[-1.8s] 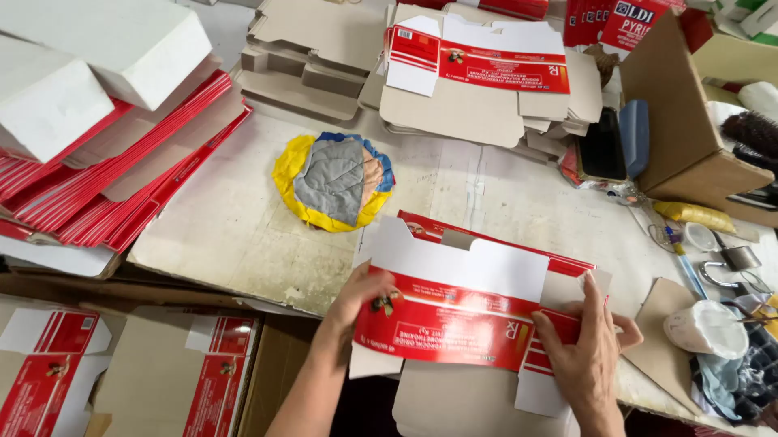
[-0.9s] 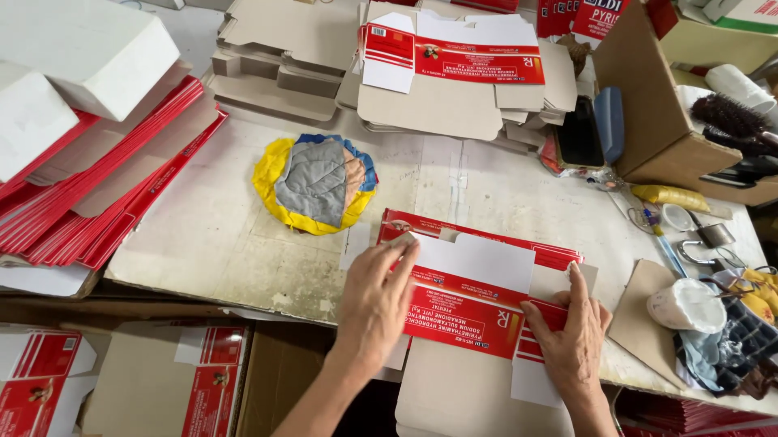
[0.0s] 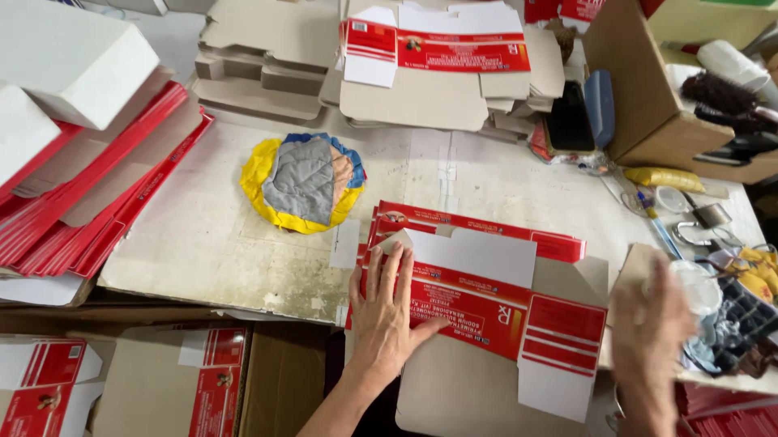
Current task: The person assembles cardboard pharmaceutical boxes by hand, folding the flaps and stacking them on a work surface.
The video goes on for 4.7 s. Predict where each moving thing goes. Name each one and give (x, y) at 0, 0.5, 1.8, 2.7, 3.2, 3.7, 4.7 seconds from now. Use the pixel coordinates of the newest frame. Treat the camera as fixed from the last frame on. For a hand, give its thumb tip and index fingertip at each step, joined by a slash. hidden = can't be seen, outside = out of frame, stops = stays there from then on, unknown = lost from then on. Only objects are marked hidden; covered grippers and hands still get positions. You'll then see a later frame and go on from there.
red and white cardboard medicine box: (472, 316) (473, 317) (491, 321) (478, 307) (481, 342) (497, 366) (519, 378)
left hand: (447, 330)/(404, 255) (451, 330)/(406, 257) (457, 331)/(418, 260) (454, 318)/(406, 282) (461, 290)/(499, 242) (498, 299)/(501, 284) (537, 354)/(521, 343)
right hand: (618, 293)/(653, 261) (696, 338)/(691, 308) (636, 298)/(620, 282) (466, 280)/(416, 257) (572, 319)/(650, 289) (539, 373)/(561, 286) (561, 336)/(547, 255)

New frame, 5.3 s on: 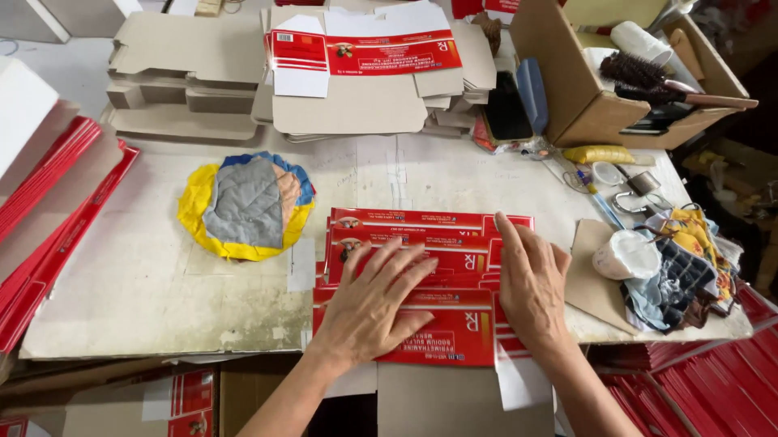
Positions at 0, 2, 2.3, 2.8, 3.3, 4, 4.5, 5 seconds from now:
red and white cardboard medicine box: (432, 330) (429, 317) (431, 314) (427, 311) (519, 324) (519, 324) hidden hidden
red and white cardboard medicine box: (365, 58) (365, 58) (365, 58) (373, 54) (417, 293) (526, 325) (524, 325) (496, 317)
left hand: (424, 306)/(419, 259) (435, 303)/(423, 239) (436, 300)/(420, 240) (434, 298)/(423, 237) (421, 284)/(416, 230) (371, 252)/(369, 215) (403, 282)/(396, 235) (419, 305)/(414, 258)
right hand: (500, 252)/(501, 213) outside (335, 171)/(315, 93) (396, 98)/(384, 55) (511, 262)/(528, 180) (677, 255)/(720, 201) (682, 246)/(697, 199) (622, 254)/(622, 207)

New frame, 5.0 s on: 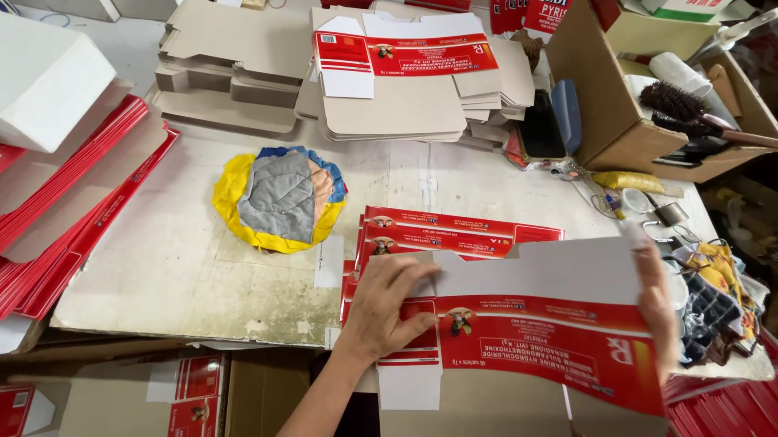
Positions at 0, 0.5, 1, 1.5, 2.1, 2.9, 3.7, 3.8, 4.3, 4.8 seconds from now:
red and white cardboard medicine box: (517, 342) (528, 367) (494, 362) (441, 335) (447, 331) (466, 333) (470, 337) stops
left hand: (446, 324)/(441, 276) (424, 308)/(418, 266) (396, 300)/(408, 293) (364, 294)/(376, 271) (383, 291)/(360, 241) (439, 336)/(383, 275) (440, 341)/(393, 277) (440, 342)/(392, 277) (439, 343)/(392, 277) (440, 348)/(395, 284)
right hand: (650, 290)/(651, 242) (642, 296)/(636, 244) (573, 310)/(587, 263) (520, 282)/(542, 243) (498, 322)/(555, 268) (528, 313)/(602, 267) (636, 307)/(653, 303) (636, 304)/(652, 301) (670, 304)/(672, 295) (621, 308)/(609, 296)

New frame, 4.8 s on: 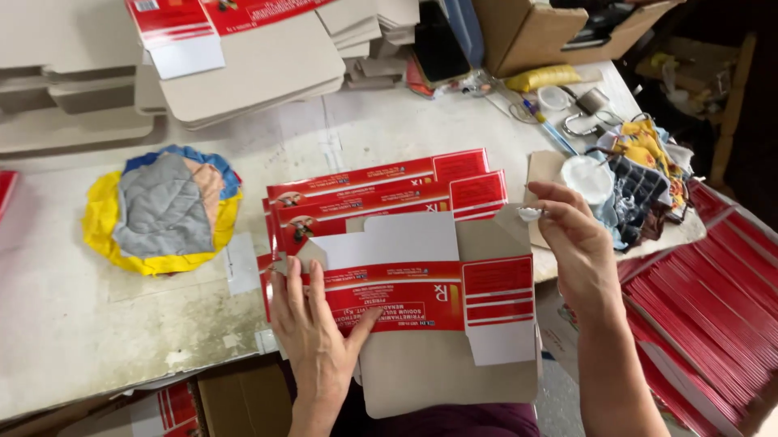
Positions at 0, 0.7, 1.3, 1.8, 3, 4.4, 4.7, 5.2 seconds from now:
red and white cardboard medicine box: (407, 297) (407, 295) (392, 304) (405, 295) (360, 386) (355, 343) (340, 290) (338, 301)
left hand: (383, 313)/(314, 267) (380, 311)/(315, 268) (376, 303)/(314, 296) (382, 305)/(328, 299) (377, 283)/(378, 255) (349, 300)/(341, 312) (326, 263)/(333, 225) (376, 265)/(334, 211)
right hand: (542, 219)/(528, 210) (558, 229)/(549, 229) (347, 275)/(296, 258) (552, 221)/(533, 202) unknown

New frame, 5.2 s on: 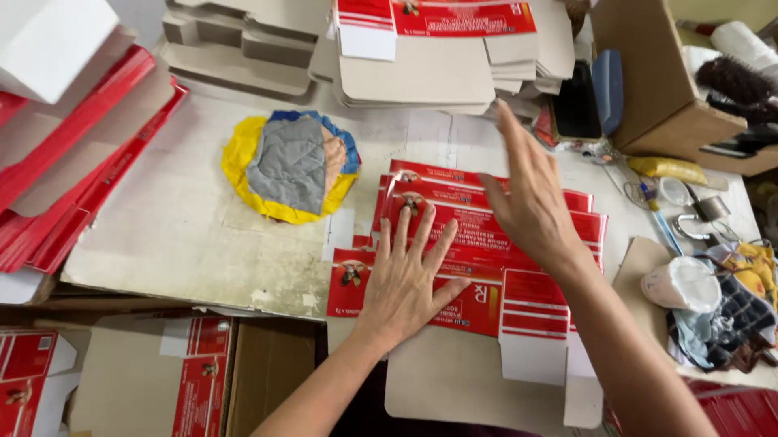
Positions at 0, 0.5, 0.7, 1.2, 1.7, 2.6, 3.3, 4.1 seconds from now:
red and white cardboard medicine box: (444, 301) (443, 306) (443, 307) (344, 283) stops
red and white cardboard medicine box: (435, 22) (432, 11) (430, 22) (460, 271) (509, 301) (490, 315) (463, 310) (495, 318)
left hand: (469, 283)/(451, 219) (470, 285)/(449, 226) (471, 285)/(449, 226) (466, 289)/(446, 241) (416, 259)/(409, 210) (385, 257)/(400, 208) (375, 259)/(385, 235) (437, 326)/(387, 259)
right hand: (479, 181)/(502, 110) (387, 80)/(378, 24) (384, 87)/(372, 34) (509, 324)/(514, 238) (656, 292)/(733, 214) (687, 340)/(753, 274) (520, 289)/(586, 249) (550, 306)/(638, 255)

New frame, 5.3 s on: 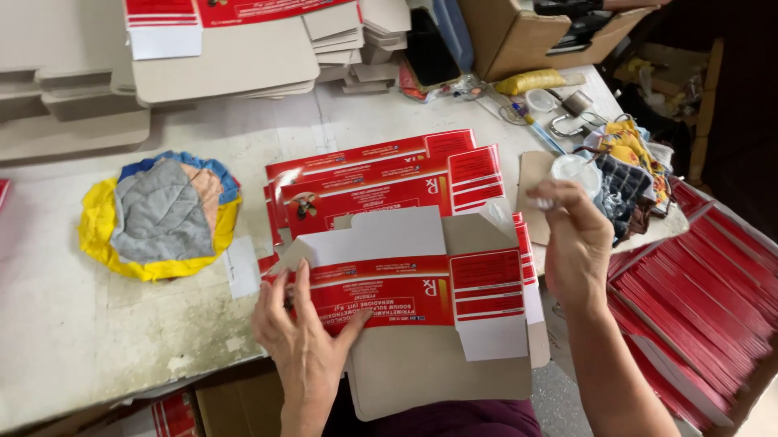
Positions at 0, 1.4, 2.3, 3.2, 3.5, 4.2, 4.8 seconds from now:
red and white cardboard medicine box: (395, 295) (415, 339) (431, 353) (436, 342) (439, 343) (382, 304) (386, 306)
left hand: (368, 317)/(306, 272) (388, 259)/(398, 191) (450, 319)/(426, 316) (448, 305)/(428, 302) (446, 301)/(424, 293) (368, 296)/(345, 264) (384, 314)/(348, 250)
right hand: (533, 216)/(521, 209) (508, 267)/(584, 212) (396, 284)/(346, 206) (414, 261)/(364, 187) (424, 265)/(377, 196) (438, 222)/(438, 183) (378, 206)/(364, 112)

